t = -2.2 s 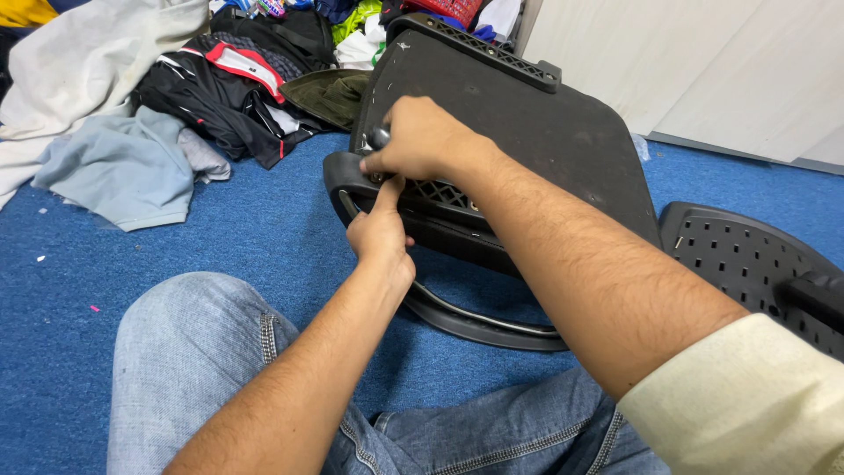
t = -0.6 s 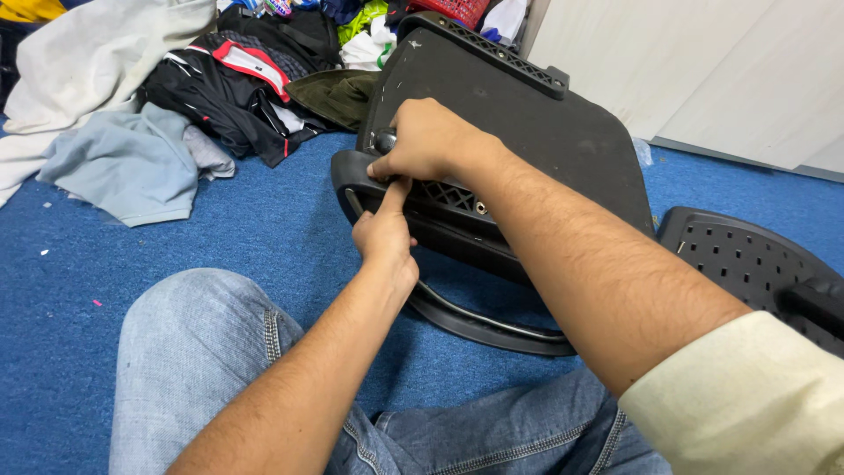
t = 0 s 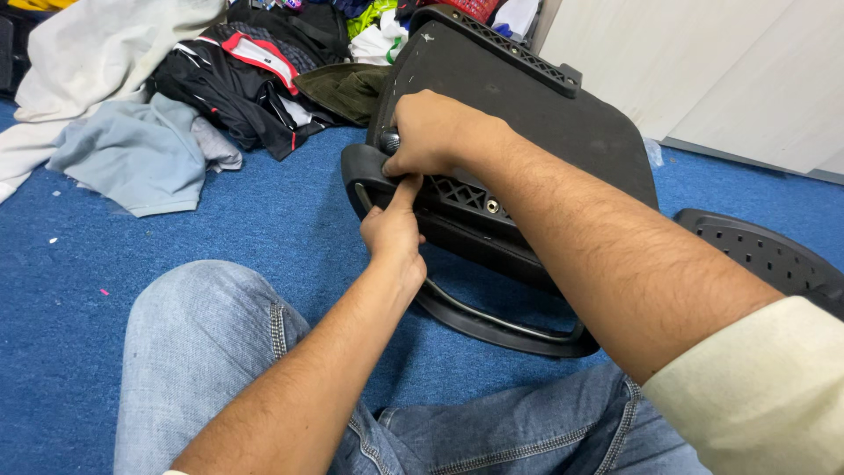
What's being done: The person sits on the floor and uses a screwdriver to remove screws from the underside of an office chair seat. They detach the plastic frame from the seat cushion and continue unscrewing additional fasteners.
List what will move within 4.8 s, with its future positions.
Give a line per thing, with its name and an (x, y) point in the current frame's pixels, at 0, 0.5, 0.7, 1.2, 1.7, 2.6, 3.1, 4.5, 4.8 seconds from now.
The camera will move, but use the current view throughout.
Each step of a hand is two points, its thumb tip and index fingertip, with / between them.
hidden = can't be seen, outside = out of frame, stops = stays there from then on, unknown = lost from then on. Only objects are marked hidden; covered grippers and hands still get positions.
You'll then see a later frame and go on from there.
black-handled screwdriver: (390, 140) (384, 152) (384, 137) (402, 134) (398, 134) (394, 145) (399, 142) (598, 234) (665, 264)
left hand: (416, 171)/(413, 196) (416, 173)/(409, 201) (417, 173)/(411, 200) (424, 166)/(416, 204) (423, 166)/(419, 201) (426, 165)/(417, 202) (423, 164)/(416, 204) (385, 186)/(395, 207) (377, 190)/(402, 204)
right hand: (396, 174)/(410, 156) (400, 173)/(399, 159) (387, 167)/(415, 156) (411, 173)/(404, 152) (397, 172)/(412, 152) (414, 173)/(393, 158) (413, 172)/(397, 153) (516, 235)/(555, 234) (594, 231)/(602, 242)

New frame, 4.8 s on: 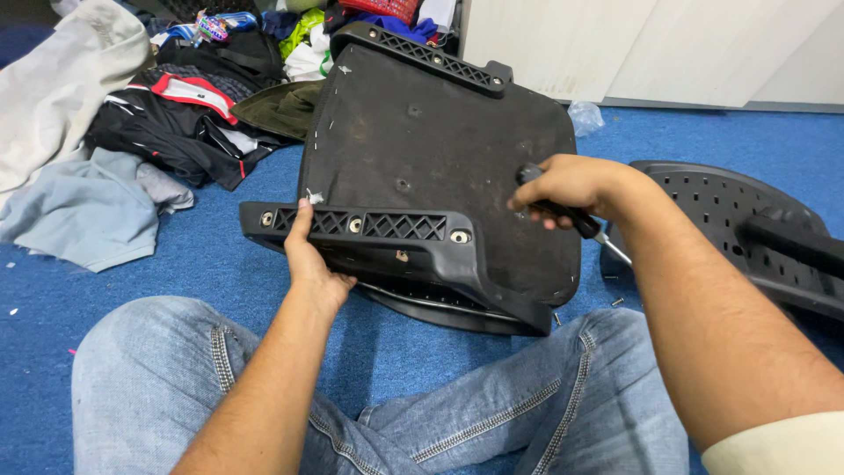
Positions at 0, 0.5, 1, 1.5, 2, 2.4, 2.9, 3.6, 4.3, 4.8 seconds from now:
black-handled screwdriver: (584, 224) (601, 253) (530, 251) (523, 257) hidden hidden hidden (548, 297) (518, 266) (486, 323)
black chair seat cushion: (438, 165) (438, 165) (449, 157) (458, 157) (472, 145) (486, 140) (496, 132) (473, 163) (454, 166) (453, 160)
black plastic loop armrest: (393, 257) (402, 259) (392, 266) (393, 268) (390, 265) (310, 240) (249, 216) (320, 235) stops
left hand: (303, 201)/(340, 211) (280, 216)/(322, 216) (274, 214)/(322, 213) (323, 204)/(337, 207) (332, 201)/(336, 207) (265, 153)/(270, 161) (160, 208)/(189, 220) (340, 159)/(377, 177) (352, 175)/(361, 185) (354, 174)/(360, 182)
right hand: (516, 205)/(527, 213) (558, 244)/(580, 252) (445, 256)/(439, 189) (437, 267)/(423, 202) (448, 239)/(442, 181) (477, 241)/(475, 173) (486, 236)/(495, 162) (460, 285)/(445, 216) (487, 189)/(496, 207) (490, 252)/(491, 265)

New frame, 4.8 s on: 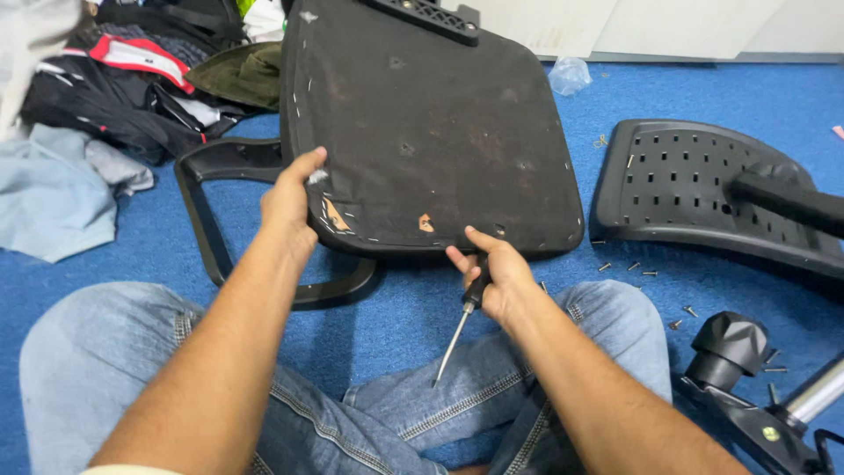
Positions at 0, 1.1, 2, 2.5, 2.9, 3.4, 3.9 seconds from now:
black-handled screwdriver: (471, 300) (575, 285) (598, 227) (520, 222) (505, 330) (480, 350) (495, 326)
black chair seat cushion: (429, 132) (445, 175) (468, 155) (470, 167) (466, 169) (466, 169) (438, 151)
left hand: (321, 152)/(330, 160) (324, 79)/(296, 76) (368, 139)/(341, 149) (399, 207)/(363, 221) (363, 92)/(375, 135) (369, 109)/(377, 135) (337, 126)/(349, 139)
right hand: (472, 227)/(473, 240) (557, 249)/(559, 245) (583, 189)/(578, 184) (470, 150)/(477, 163) (505, 242)/(491, 274) (498, 255)/(461, 280) (509, 249)/(504, 256)

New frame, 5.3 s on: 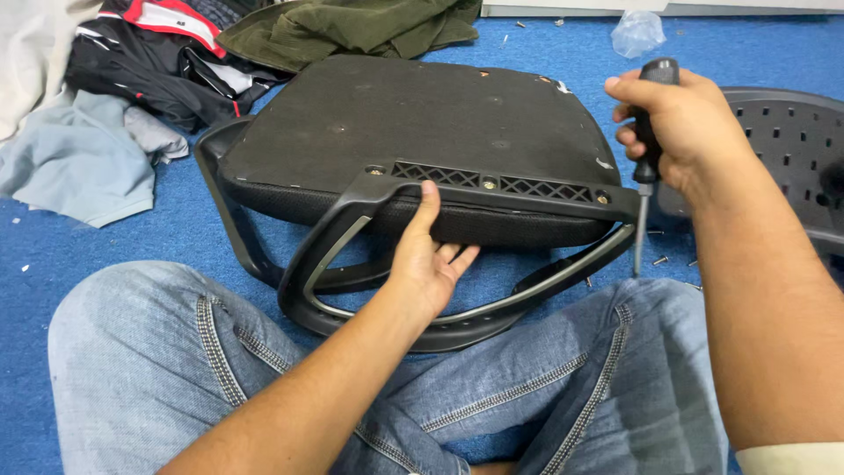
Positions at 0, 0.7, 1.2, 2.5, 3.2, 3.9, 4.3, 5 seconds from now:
black-handled screwdriver: (646, 172) (528, 144) (481, 116) (420, 79) (390, 77) (386, 84) (379, 84) (369, 79)
black chair seat cushion: (422, 139) (405, 146) stops
left hand: (425, 186)/(451, 204) (447, 192)/(477, 255) (449, 190)/(460, 205) (382, 166)/(386, 162) (400, 146)/(410, 143) (392, 137)/(411, 125) (390, 140)/(405, 148) (391, 140)/(404, 148)
right hand: (612, 88)/(622, 87) (564, 74)/(558, 80) (483, 57)/(487, 62) (415, 28)/outside outside outside outside (326, 10)/outside

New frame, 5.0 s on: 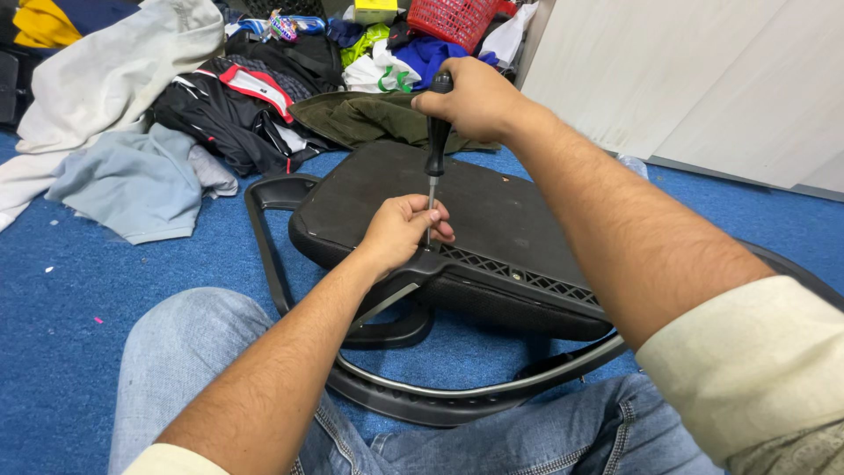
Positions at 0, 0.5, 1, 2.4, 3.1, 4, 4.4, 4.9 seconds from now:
left hand: (438, 211)/(447, 220) (441, 213)/(448, 217) (434, 197)/(457, 203) (440, 199)/(452, 212) (439, 205)/(450, 218) (441, 205)/(453, 217) (438, 117)/(456, 148) (445, 126)/(450, 158)
right hand: (417, 107)/(435, 92) (422, 98)/(455, 92) (425, 110)/(438, 105) (432, 104)/(451, 99) (427, 102)/(449, 103) (425, 106)/(439, 107) (421, 101)/(436, 107) (407, 102)/(449, 112)

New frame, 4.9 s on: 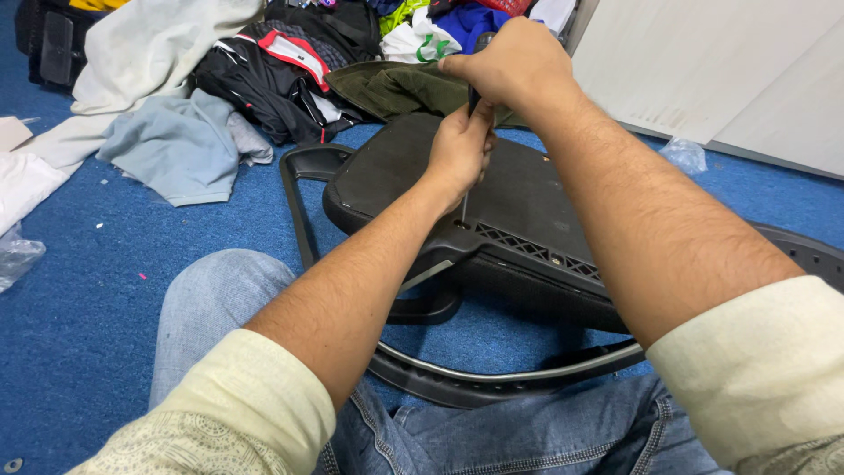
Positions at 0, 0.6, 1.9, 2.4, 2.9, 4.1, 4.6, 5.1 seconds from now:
left hand: (487, 95)/(490, 130) (492, 99)/(482, 114) (503, 104)/(495, 142) (490, 114)/(488, 132) (504, 136)/(485, 151) (501, 109)/(501, 143) (506, 121)/(480, 143) (499, 111)/(498, 143)
right hand: (449, 67)/(492, 80) (458, 72)/(465, 64) (465, 63)/(487, 38) (457, 72)/(474, 71) (480, 72)/(507, 63) (460, 66)/(491, 67) (454, 79)/(475, 72) (468, 68)/(491, 57)

